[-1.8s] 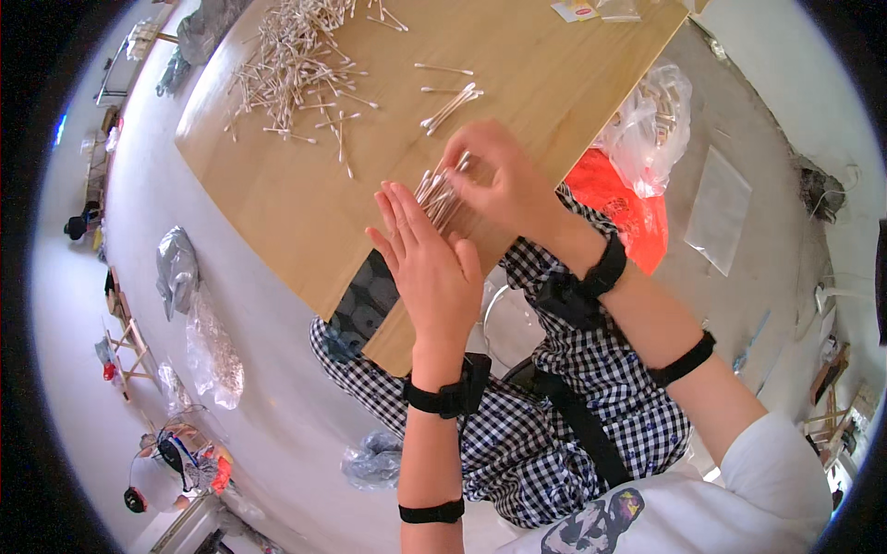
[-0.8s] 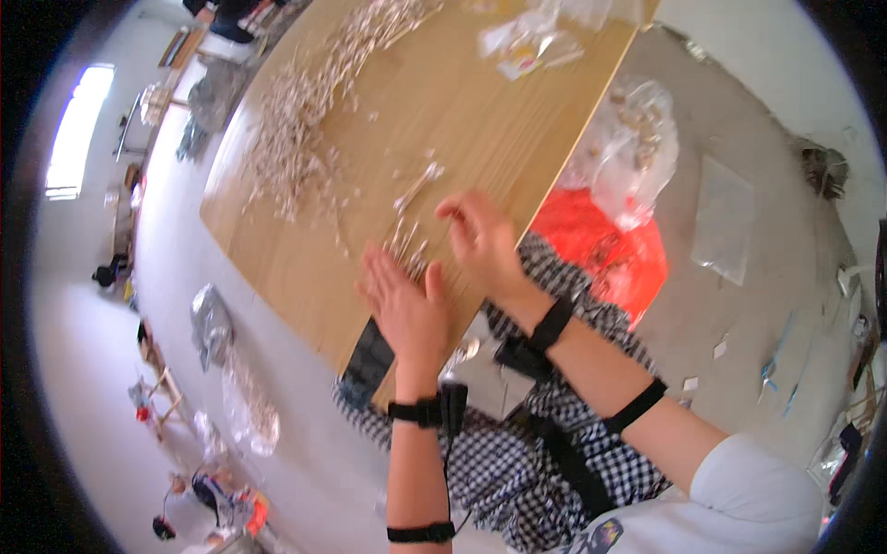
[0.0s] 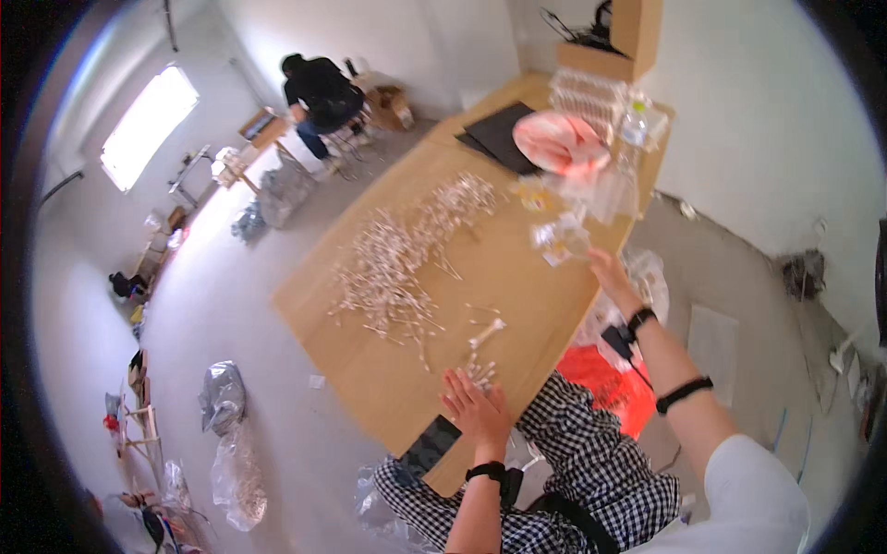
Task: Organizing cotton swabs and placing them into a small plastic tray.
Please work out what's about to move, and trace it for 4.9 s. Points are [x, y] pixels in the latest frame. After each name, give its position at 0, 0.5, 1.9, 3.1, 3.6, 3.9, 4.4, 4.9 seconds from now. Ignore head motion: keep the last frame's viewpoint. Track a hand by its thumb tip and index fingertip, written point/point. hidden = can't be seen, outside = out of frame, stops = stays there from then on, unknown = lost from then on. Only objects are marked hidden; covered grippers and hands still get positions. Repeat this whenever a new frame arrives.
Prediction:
small clear plastic bag: [577, 245] [481, 462] [486, 477] [406, 478] [413, 466] [410, 467] [420, 461] [411, 463]
left hand: [491, 389]/[457, 373] [496, 482]/[498, 472] [510, 490]/[510, 490] [410, 489]/[394, 475] [418, 478]/[386, 443] [424, 476]/[381, 439] [435, 472]/[398, 429] [383, 458]/[355, 453]
right hand: [586, 267]/[581, 255] [524, 484]/[498, 465] [509, 483]/[510, 473] [565, 443]/[566, 387] stops

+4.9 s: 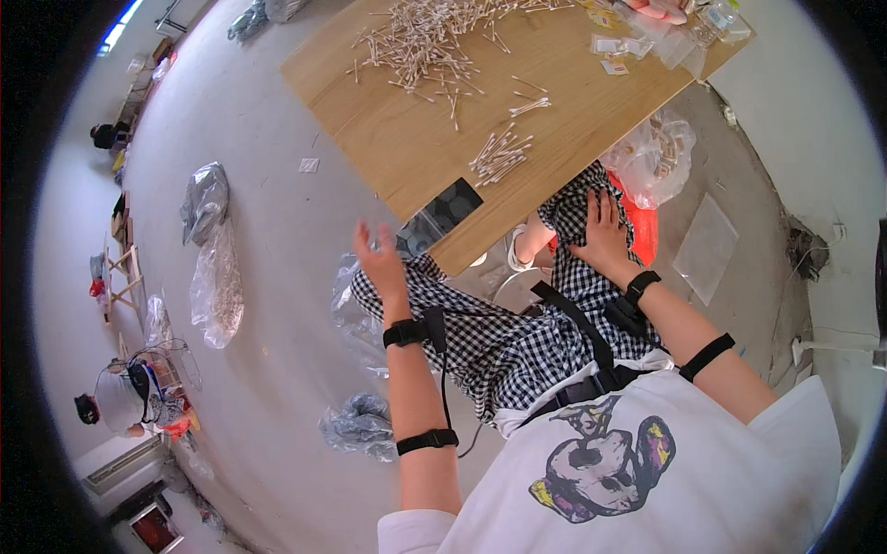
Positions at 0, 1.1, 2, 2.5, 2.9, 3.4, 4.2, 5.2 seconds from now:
left hand: [389, 224]/[356, 220] [413, 244]/[404, 239] [399, 240]/[393, 239] [395, 230]/[372, 235] [497, 182]/[465, 144] [535, 184]/[490, 146] [542, 192]/[490, 155] [547, 195]/[493, 158]
right hand: [572, 248]/[592, 191] [590, 252]/[599, 208] [456, 249]/[438, 211] [457, 238]/[438, 204] [525, 141]/[494, 110] [541, 157]/[523, 122] [547, 158]/[531, 133] [527, 161]/[526, 156]

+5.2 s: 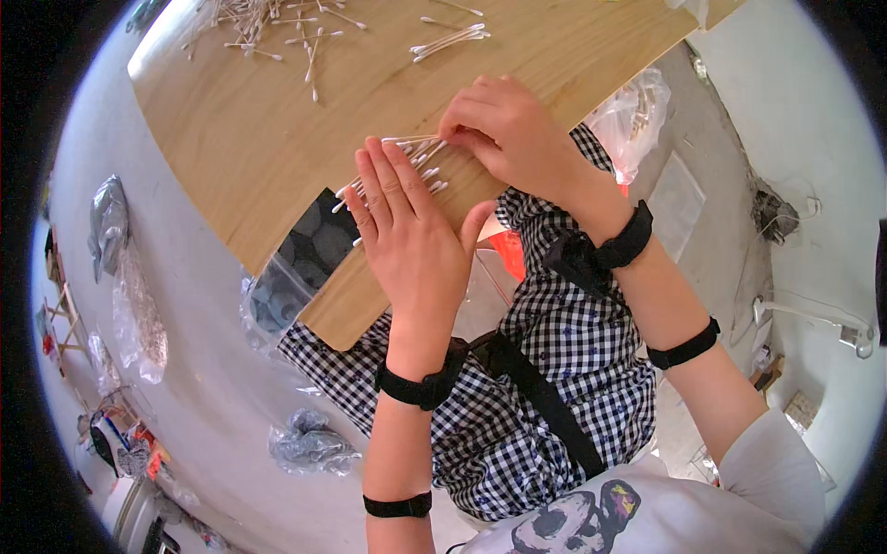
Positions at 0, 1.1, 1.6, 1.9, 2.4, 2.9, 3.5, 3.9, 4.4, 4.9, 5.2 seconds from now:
large bunch of cotton swabs: [413, 163] [407, 172] [384, 184] [386, 183] [386, 184] [394, 187] [409, 171] [399, 162] [405, 158] stops
left hand: [492, 203]/[387, 146] [485, 211]/[382, 153] [294, 245]/[277, 199] [293, 239]/[280, 194] [268, 220]/[268, 175] [281, 224]/[278, 171] [483, 202]/[377, 151] [466, 183]/[360, 138] [460, 174]/[365, 133] stops
right hand: [454, 143]/[451, 134] [463, 116]/[446, 102] [456, 104]/[428, 87] [457, 102]/[424, 81] [440, 71]/[398, 59] [466, 87]/[410, 75] [484, 83]/[438, 73] [469, 146]/[452, 154] [458, 155]/[449, 170] [456, 146]/[444, 162] [466, 142]/[447, 162]

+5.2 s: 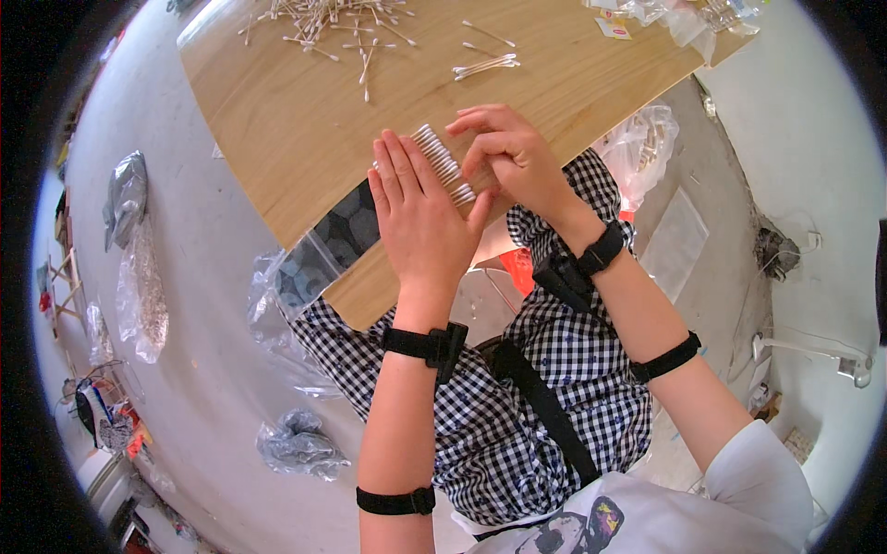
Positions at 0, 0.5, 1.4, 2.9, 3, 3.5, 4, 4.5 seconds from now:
large bunch of cotton swabs: [437, 168] [435, 167] [436, 165] [446, 191] [448, 190] [414, 208] [370, 225] [365, 228]
small row of cotton swabs: hidden hidden hidden [408, 119] [407, 110] [416, 93] stops
small clear plastic bag: [305, 274] [305, 274] [305, 274] [305, 274] [305, 274] [305, 274] [305, 274] [322, 267]
right hand: [492, 158]/[473, 174] [483, 154]/[469, 165] [476, 149]/[458, 152] [427, 110]/[428, 103] [430, 102]/[431, 95] [401, 156]/[382, 111] [348, 188]/[318, 156] [344, 190]/[316, 159]

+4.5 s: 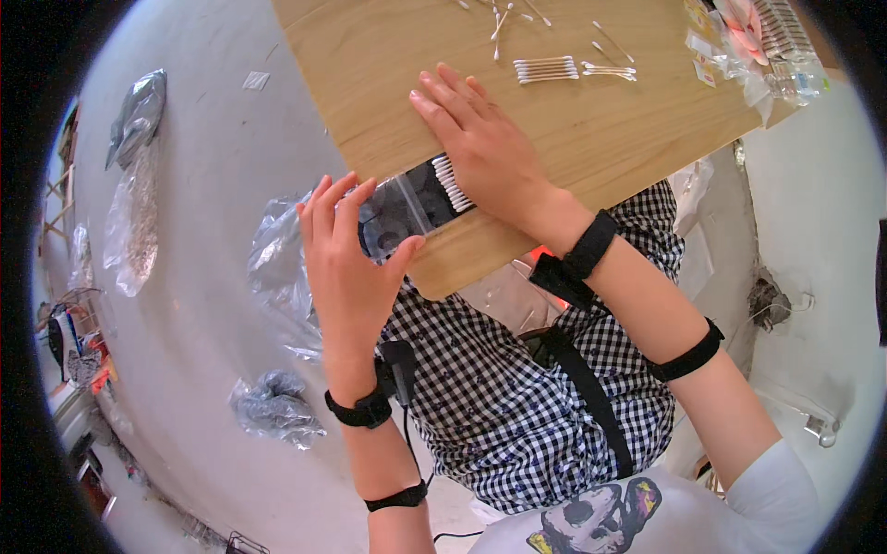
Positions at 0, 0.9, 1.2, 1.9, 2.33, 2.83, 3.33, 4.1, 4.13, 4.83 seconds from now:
large bunch of cotton swabs: [453, 183] [431, 198] [400, 215] [402, 202] [405, 207] [405, 207] [405, 207] [405, 207] [405, 208] [400, 214]
small clear plastic bag: [388, 215] [398, 216] [391, 221] [375, 212] [375, 223] stops
yellow paper label: [705, 73] [705, 73] [705, 73] [705, 75] [622, 138] [555, 182] [566, 217] [440, 189] [439, 187] [397, 211]
white square paper label: hidden hidden hidden [700, 73] [667, 101] stops
left hand: [403, 236]/[367, 178] [414, 234]/[394, 182] [417, 234]/[390, 180] [477, 246]/[419, 179] [515, 249]/[509, 196] [547, 224]/[557, 189] [553, 248]/[562, 225] [387, 204]/[332, 200] [387, 203]/[331, 200] [387, 204]/[355, 192]
right hand: [440, 138]/[419, 98] [413, 156]/[393, 112] [379, 174]/[363, 124] [682, 83]/[699, 69] [604, 200]/[612, 153] [599, 228]/[599, 217] [578, 218]/[587, 217] [460, 168]/[465, 149] [460, 168]/[466, 148] [429, 195]/[439, 178]

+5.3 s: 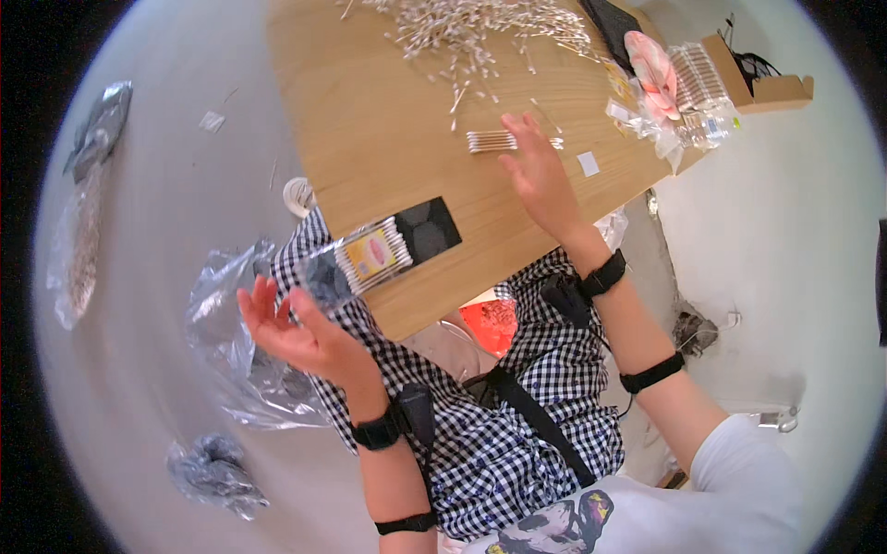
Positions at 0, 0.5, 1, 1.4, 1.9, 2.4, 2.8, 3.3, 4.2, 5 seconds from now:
small row of cotton swabs: [491, 141] [487, 163] [479, 203] [475, 198] [482, 216] [481, 207] [490, 204] [484, 204] hidden [479, 205]
small bunch of cotton swabs: [554, 143] [536, 143] [478, 165] [498, 178] [505, 196] hidden hidden hidden hidden hidden
left hand: [294, 287]/[247, 286] [497, 206]/[481, 149] [510, 247]/[472, 182] [502, 223]/[464, 158] [514, 251]/[475, 185] [440, 178]/[411, 152] [514, 228]/[470, 167] unknown
right hand: [504, 156]/[504, 119] [525, 162]/[539, 123] [487, 174]/[479, 165] [532, 172]/[525, 156] [531, 164]/[521, 150] [542, 171]/[503, 153] [527, 192]/[523, 183] [513, 210]/[514, 219] [521, 205]/[511, 205] [517, 199]/[505, 197]

